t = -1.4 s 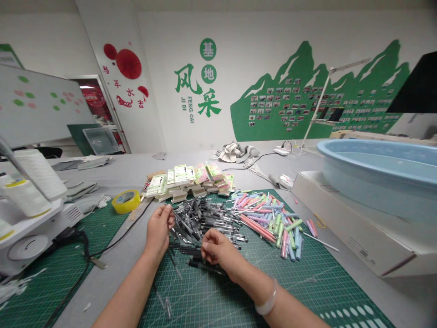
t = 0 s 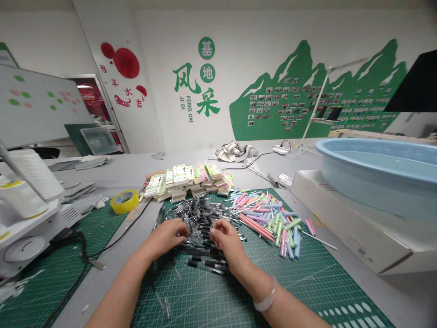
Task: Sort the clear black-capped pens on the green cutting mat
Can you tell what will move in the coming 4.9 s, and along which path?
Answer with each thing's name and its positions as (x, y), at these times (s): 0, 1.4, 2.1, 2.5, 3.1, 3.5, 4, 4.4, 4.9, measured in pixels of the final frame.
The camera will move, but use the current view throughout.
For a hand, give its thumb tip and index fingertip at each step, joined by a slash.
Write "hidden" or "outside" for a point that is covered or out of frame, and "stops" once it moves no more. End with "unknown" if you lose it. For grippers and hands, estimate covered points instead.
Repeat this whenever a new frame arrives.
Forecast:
clear pen with black grip: (213, 234) (208, 237) (205, 232) (203, 233) (202, 233) (201, 232) (202, 233) (202, 232) (213, 227)
left hand: (184, 238)/(188, 240) (193, 215)/(194, 211) (197, 220)/(198, 216) (198, 221)/(199, 218) (198, 222)/(200, 219) (196, 222)/(199, 219) (197, 220)/(199, 216) (197, 221)/(198, 221) (210, 233)/(212, 231)
right hand: (211, 229)/(216, 230) (208, 238)/(210, 237) (207, 236)/(210, 236) (203, 237)/(208, 234) (205, 234)/(207, 236) (205, 234)/(204, 240) (205, 233)/(205, 238) (204, 235)/(204, 241) (216, 224)/(216, 221)

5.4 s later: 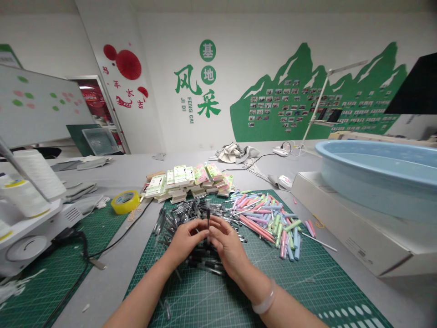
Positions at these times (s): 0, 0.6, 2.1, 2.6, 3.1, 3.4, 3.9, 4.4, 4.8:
clear pen with black grip: (208, 227) (157, 220) hidden hidden hidden hidden hidden hidden hidden
clear pen with black grip: hidden hidden (206, 251) (212, 240) (222, 227) (218, 228) (207, 233) stops
left hand: (208, 230)/(211, 226) (156, 221)/(155, 221) (182, 241)/(185, 241) (192, 225)/(194, 225) (195, 220)/(195, 209) (198, 217)/(200, 218) (184, 209)/(186, 210) (189, 213)/(192, 214) (200, 220)/(205, 218)
right hand: (212, 228)/(211, 218) (211, 233)/(209, 229) (206, 258)/(205, 257) (211, 242)/(208, 240) (211, 230)/(213, 229) (208, 232)/(209, 231) (209, 232)/(202, 231) (207, 238)/(206, 228) (208, 236)/(210, 238)

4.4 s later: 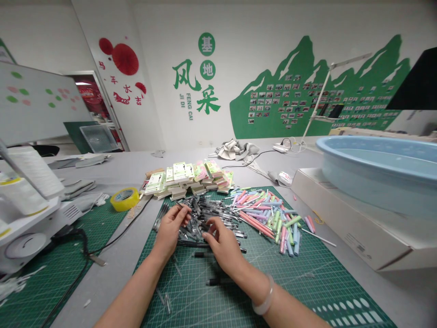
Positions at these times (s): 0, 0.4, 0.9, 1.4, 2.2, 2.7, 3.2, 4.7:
clear pen with black grip: (210, 231) (209, 231) (193, 242) (190, 251) (212, 228) (208, 228) stops
left hand: (188, 210)/(191, 211) (200, 217)/(205, 215) (187, 223)/(190, 222) (183, 236)/(189, 237) (185, 232)/(188, 234) (197, 214)/(196, 210) (201, 217)/(200, 213) (200, 218)/(203, 216)
right hand: (206, 234)/(206, 225) (207, 232)/(210, 235) (194, 250)/(196, 254) (190, 259)/(194, 260) (211, 228)/(212, 235) (208, 229)/(204, 232) (207, 232)/(205, 228) (208, 229)/(206, 235)

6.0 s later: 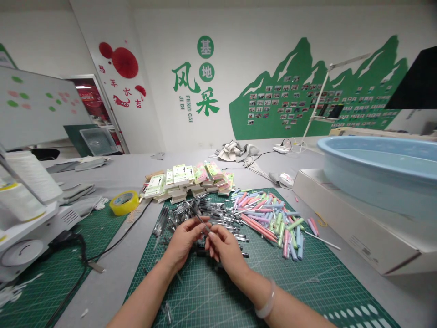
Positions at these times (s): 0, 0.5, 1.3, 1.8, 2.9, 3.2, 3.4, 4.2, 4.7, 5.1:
clear pen with black grip: (202, 223) (160, 218) (162, 220) hidden hidden hidden hidden hidden hidden hidden
clear pen with black grip: hidden (208, 254) (208, 254) (206, 251) (210, 245) (208, 240) (211, 234) stops
left hand: (203, 223)/(206, 216) (158, 217)/(157, 214) (163, 215)/(164, 213) (190, 232)/(193, 232) (190, 231)/(192, 230) (189, 226)/(190, 224) (189, 226)/(190, 225) (180, 211)/(182, 209) (184, 212)/(185, 211) (186, 212)/(199, 213)
right hand: (210, 232)/(207, 235) (211, 236)/(208, 233) (208, 244)/(204, 242) (208, 252)/(207, 248) (209, 249)/(209, 247) (211, 243)/(206, 241) (214, 239)/(207, 234) (214, 235)/(209, 230) stops

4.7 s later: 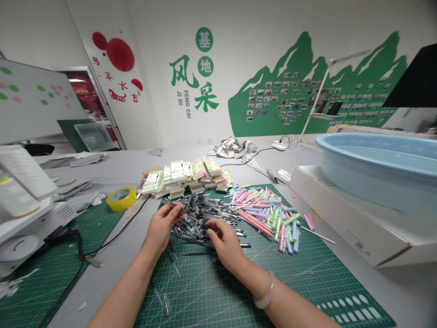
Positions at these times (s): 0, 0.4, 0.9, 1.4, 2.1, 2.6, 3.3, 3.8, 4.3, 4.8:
clear pen with black grip: (210, 229) (207, 228) (207, 229) (216, 221) (216, 220) (216, 220) (208, 232) stops
left hand: (181, 207)/(183, 207) (183, 207)/(197, 208) (196, 216)/(200, 213) (196, 237)/(200, 237) (176, 229)/(179, 230) (183, 232)/(186, 232) (195, 228)/(195, 227) stops
right hand: (211, 231)/(206, 226) (209, 231)/(204, 226) (207, 233)/(204, 227) (215, 224)/(213, 221) (215, 224)/(214, 221) (215, 225)/(214, 221) (209, 236)/(203, 232) (207, 232)/(203, 234) (204, 237)/(205, 233) (204, 237)/(207, 233)

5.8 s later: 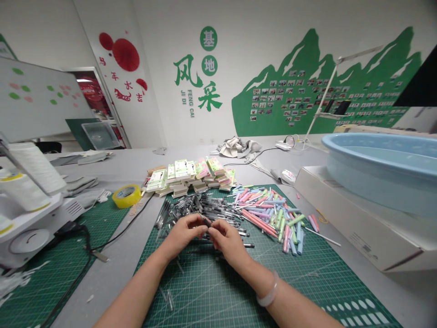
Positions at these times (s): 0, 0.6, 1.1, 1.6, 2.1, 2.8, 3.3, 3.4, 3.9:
clear pen with black grip: (207, 223) (148, 205) (149, 208) (150, 212) (152, 217) stops
clear pen with black grip: (224, 259) (224, 259) (224, 259) (222, 254) (225, 254) (227, 232) (228, 229) (223, 229) (217, 230)
thin black pen refill: hidden (197, 243) (197, 243) (197, 243) (208, 246) (208, 232) (206, 222) (200, 217) (194, 215)
left hand: (207, 227)/(209, 222) (157, 207)/(155, 207) (160, 210)/(162, 208) (159, 210)/(159, 206) (206, 253)/(209, 252) (207, 230)/(212, 226) (206, 216)/(208, 216) (199, 212)/(201, 212) (194, 210)/(197, 208)
right hand: (211, 229)/(211, 233) (212, 231)/(208, 231) (215, 228)/(211, 227) (221, 261)/(220, 254) (232, 257)/(229, 257) (220, 237)/(222, 240) (218, 232)/(219, 235) (218, 230)/(215, 229) (218, 229)/(209, 228)

